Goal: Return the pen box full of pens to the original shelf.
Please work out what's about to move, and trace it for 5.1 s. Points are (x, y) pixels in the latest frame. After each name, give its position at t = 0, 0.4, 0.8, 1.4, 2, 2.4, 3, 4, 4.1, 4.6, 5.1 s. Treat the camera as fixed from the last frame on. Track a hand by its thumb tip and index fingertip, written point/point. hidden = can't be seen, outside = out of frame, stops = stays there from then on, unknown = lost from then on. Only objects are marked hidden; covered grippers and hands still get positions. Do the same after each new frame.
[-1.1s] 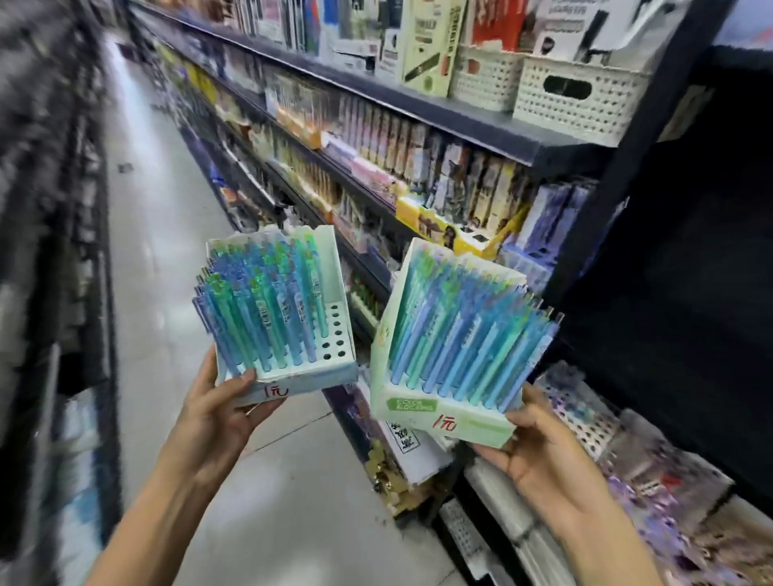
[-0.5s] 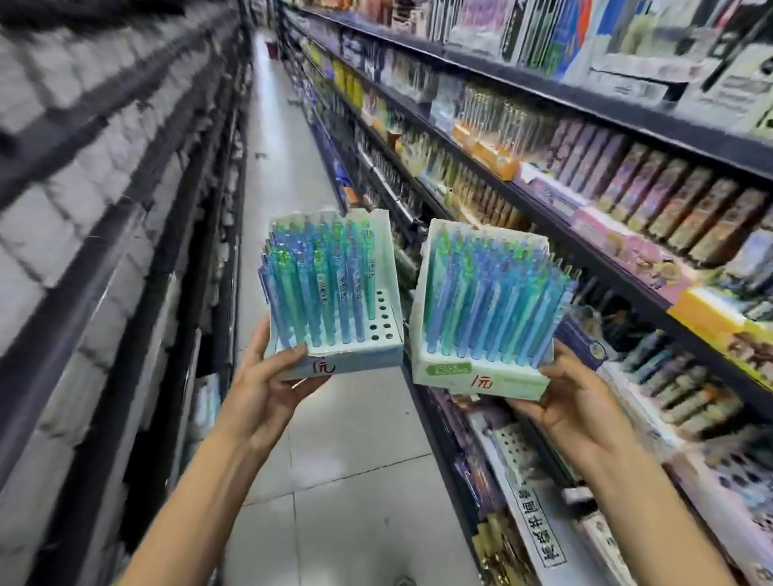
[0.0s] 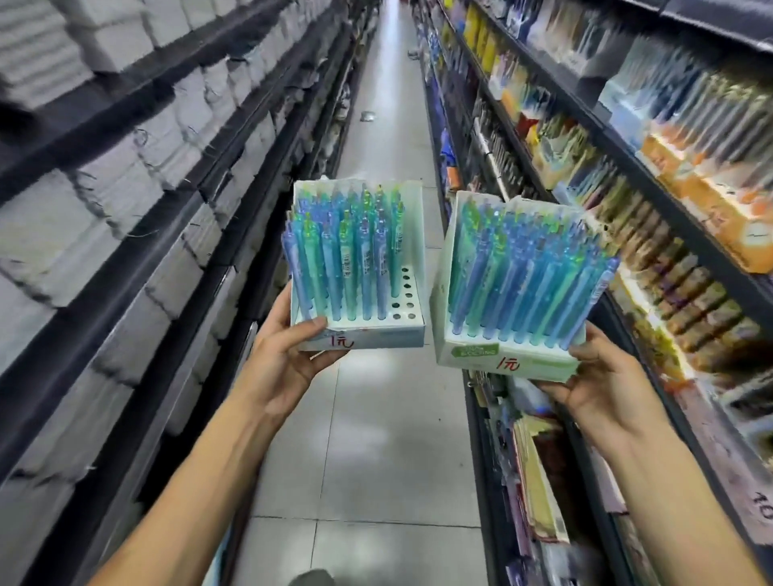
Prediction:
light green display box full of pens: (517, 288) (456, 186) (454, 109) (508, 74) (526, 71) (564, 52) (585, 46) (614, 57) (612, 56) (624, 56) hidden
light blue display box partly filled with pens: (355, 266) (357, 172) (382, 91) (460, 53) (501, 49) (518, 46) (526, 46) (530, 50) (530, 50) (527, 39) (562, 36)
left hand: (327, 325)/(320, 278) (343, 203)/(337, 183) (371, 115)/(366, 103) (442, 66)/(445, 58) (475, 58)/(489, 52) (490, 56)/(509, 50) (499, 48)/(517, 57) (502, 57)/(519, 52) (501, 59)/(519, 52) (500, 46)/(517, 44) (533, 48)/(555, 47)
right hand: (565, 354)/(555, 315) (482, 216)/(476, 198) (472, 132)/(470, 117) (512, 92)/(516, 83) (511, 86)/(523, 79) (540, 70)/(557, 65) (553, 73)/(560, 76) (581, 77)/(604, 72) (577, 78)/(601, 72) (586, 82)/(607, 79) (539, 47)/(576, 49)

